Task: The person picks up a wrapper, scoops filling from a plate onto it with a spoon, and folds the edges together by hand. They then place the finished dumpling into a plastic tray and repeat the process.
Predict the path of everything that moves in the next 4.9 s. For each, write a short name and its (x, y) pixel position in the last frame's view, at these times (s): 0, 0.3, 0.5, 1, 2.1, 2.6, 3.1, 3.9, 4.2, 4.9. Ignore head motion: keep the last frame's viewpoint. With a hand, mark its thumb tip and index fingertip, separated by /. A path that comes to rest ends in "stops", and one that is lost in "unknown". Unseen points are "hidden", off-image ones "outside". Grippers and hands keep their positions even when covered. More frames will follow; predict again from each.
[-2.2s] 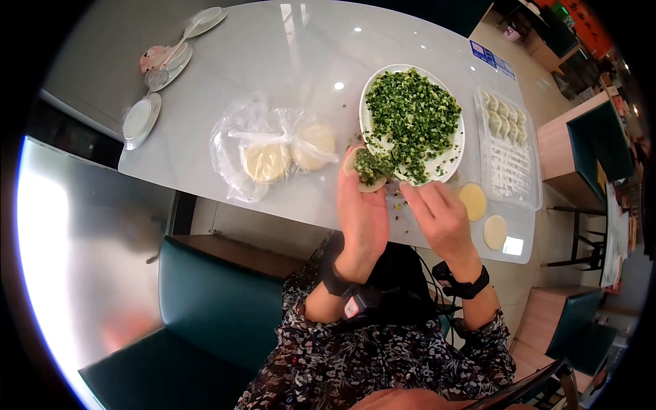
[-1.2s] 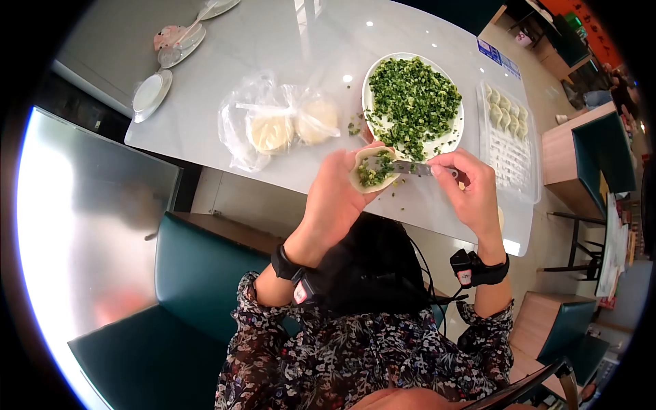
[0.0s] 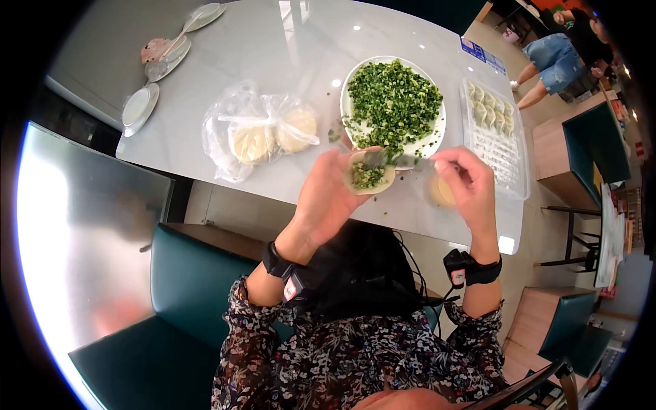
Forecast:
dumpling wrapper with green filling: (369, 172) (374, 169) (379, 170) (390, 175) (405, 185) (403, 182) (402, 186) (409, 196) stops
flat metal filling spoon: (404, 161) (408, 136) (424, 142) stops
left hand: (337, 143)/(381, 147) (340, 143)/(382, 144) (345, 143)/(388, 146) (358, 144)/(398, 147) (406, 197)/(412, 162) (404, 194)/(416, 159) (405, 196)/(418, 166) (407, 204)/(427, 175) (408, 204)/(427, 181) (420, 208)/(431, 152)
right hand: (435, 164)/(430, 161) (434, 147)/(431, 140) (426, 157)/(424, 150) (424, 165)/(427, 157) (434, 182)/(436, 177) (437, 184)/(437, 177) (426, 191)/(431, 183) (427, 198)/(434, 185) (428, 194)/(435, 191) (428, 195)/(432, 192)

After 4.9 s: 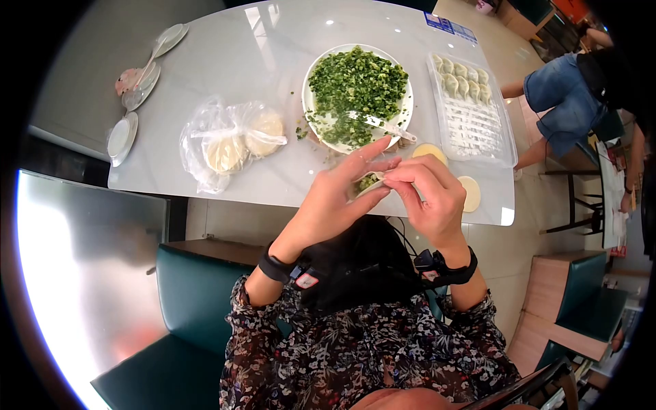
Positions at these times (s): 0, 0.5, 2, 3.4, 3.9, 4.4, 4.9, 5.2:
dumpling wrapper with green filling: (369, 183) (367, 187) (381, 183) (370, 171) (371, 178) (381, 181) (395, 180) (392, 188)
left hand: (385, 191)/(386, 132) (386, 192)/(385, 130) (388, 196)/(390, 164) (373, 176)/(370, 148) (381, 183)/(379, 155) (402, 181)/(417, 155) (377, 159)/(411, 167) (382, 165)/(411, 168)
right hand: (392, 177)/(394, 173) (389, 182)/(386, 174) (390, 176)/(388, 170) (400, 171)/(403, 163) (397, 173)/(398, 165) (404, 172)/(405, 166) (426, 161)/(418, 138) (398, 163)/(366, 154)

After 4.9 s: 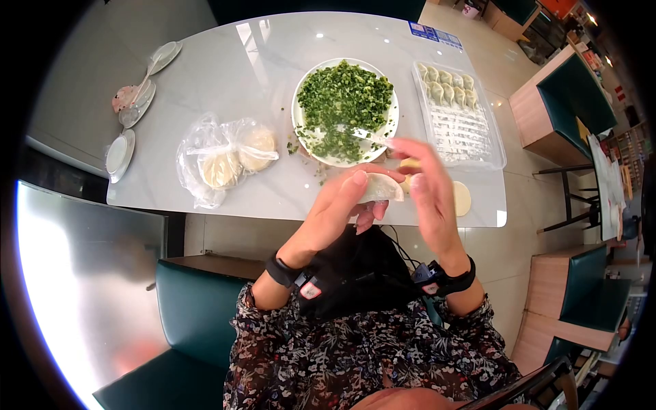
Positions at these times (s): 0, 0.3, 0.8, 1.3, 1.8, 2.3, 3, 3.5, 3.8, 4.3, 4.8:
dumpling wrapper with green filling: (380, 188) (379, 196) (381, 206) (382, 206) (384, 206) (395, 194) (422, 194) (425, 194) (434, 193) (487, 136) (435, 107)
left hand: (362, 169)/(396, 175) (368, 174)/(396, 176) (370, 182)/(388, 188) (367, 184)/(387, 184) (367, 181)/(395, 185) (409, 200)/(414, 174) (428, 206)/(433, 160) (427, 205)/(439, 158) (437, 207)/(451, 157) (418, 211)/(419, 158) (382, 210)/(373, 170)
right hand: (409, 168)/(400, 147) (382, 171)/(352, 165) (384, 174)/(356, 180) (382, 178)/(359, 183) (385, 184)/(361, 181) (438, 182)/(440, 168) (441, 190)/(445, 184) (444, 194)/(448, 186) (453, 200)/(455, 195) (498, 134)/(500, 136) (441, 101)/(441, 103)

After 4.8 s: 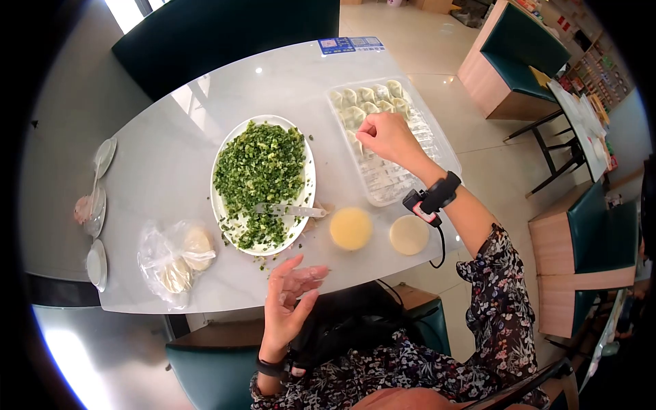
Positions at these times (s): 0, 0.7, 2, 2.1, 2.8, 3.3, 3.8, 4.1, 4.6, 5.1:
round dumpling wrapper: (409, 235) (407, 236) (348, 233) (348, 232) (337, 240) (381, 182) (356, 212) (357, 213) (348, 249) (288, 288)
left hand: (317, 289)/(296, 252) (328, 310)/(318, 280) (307, 318)/(295, 291) (306, 317)/(294, 291) (299, 324)/(291, 299) (301, 318)/(293, 294) (304, 311)/(299, 288) (305, 309)/(301, 286) (314, 274)/(312, 250) (262, 297)/(267, 286)
right hand: (360, 132)/(363, 133) (419, 237)/(424, 221) (353, 254)/(345, 225) (354, 253)/(347, 225) (349, 258)/(331, 232) (392, 184)/(381, 175) (363, 228)/(356, 208) (363, 217)/(357, 196) (375, 242)/(347, 233) (364, 264)/(352, 255)

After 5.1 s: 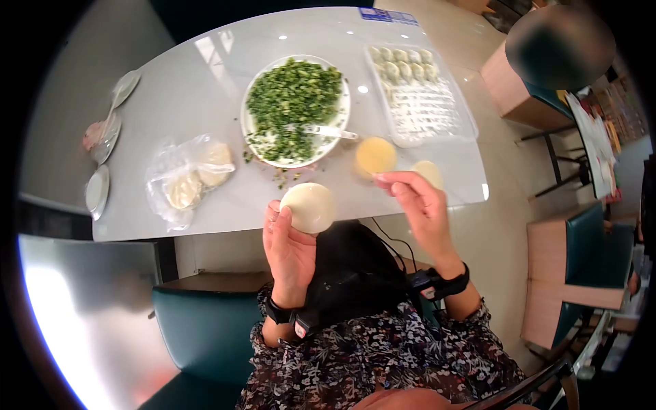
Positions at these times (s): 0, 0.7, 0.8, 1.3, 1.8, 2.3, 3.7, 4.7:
flat metal filling spoon: (324, 131) (318, 130) (325, 129) (311, 121) (290, 84) (284, 125) (279, 132) (285, 153)
round dumpling wrapper: (308, 208) (261, 211) (256, 211) (236, 194) (228, 193) (225, 194) (240, 158) (244, 161)
left hand: (281, 208)/(288, 198) (234, 211)/(247, 188) (230, 210)/(243, 187) (217, 197)/(231, 174) (212, 197)/(223, 173) (209, 199)/(221, 174) (231, 161)/(233, 141) (233, 165)/(238, 143)
right hand: (396, 183)/(383, 176) (336, 129)/(342, 125) (335, 126)/(341, 122) (317, 117)/(319, 114) (294, 80)/(292, 76) (300, 118)/(286, 116) (291, 127)/(285, 123) (295, 151)/(289, 144)

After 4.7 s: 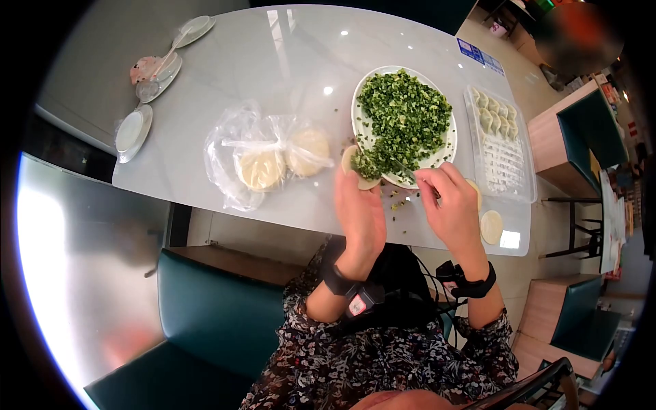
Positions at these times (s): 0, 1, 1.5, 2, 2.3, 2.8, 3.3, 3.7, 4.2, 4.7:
flat metal filling spoon: (400, 172) (386, 179) (393, 189) (384, 185) (381, 188) (395, 196) (404, 205) (411, 215) (420, 209) (418, 215)
round dumpling wrapper: (361, 167) (360, 169) (363, 172) (358, 174) (356, 181) (361, 200) (373, 210) (379, 214) (384, 216) (385, 216)
left hand: (350, 168)/(356, 145) (351, 171)/(354, 146) (349, 176)/(353, 150) (343, 177)/(352, 151) (338, 181)/(352, 158) (342, 199)/(362, 175) (347, 199)/(381, 185) (354, 198)/(389, 190) (359, 196)/(395, 194) (361, 191)/(399, 194)
right hand: (423, 180)/(422, 172) (407, 195)/(403, 186) (411, 206)/(408, 196) (414, 209)/(402, 192) (411, 210)/(396, 193) (419, 194)/(415, 189) (433, 195)/(427, 193) (438, 203)/(432, 201) (447, 200)/(441, 198) (442, 204)/(437, 201)

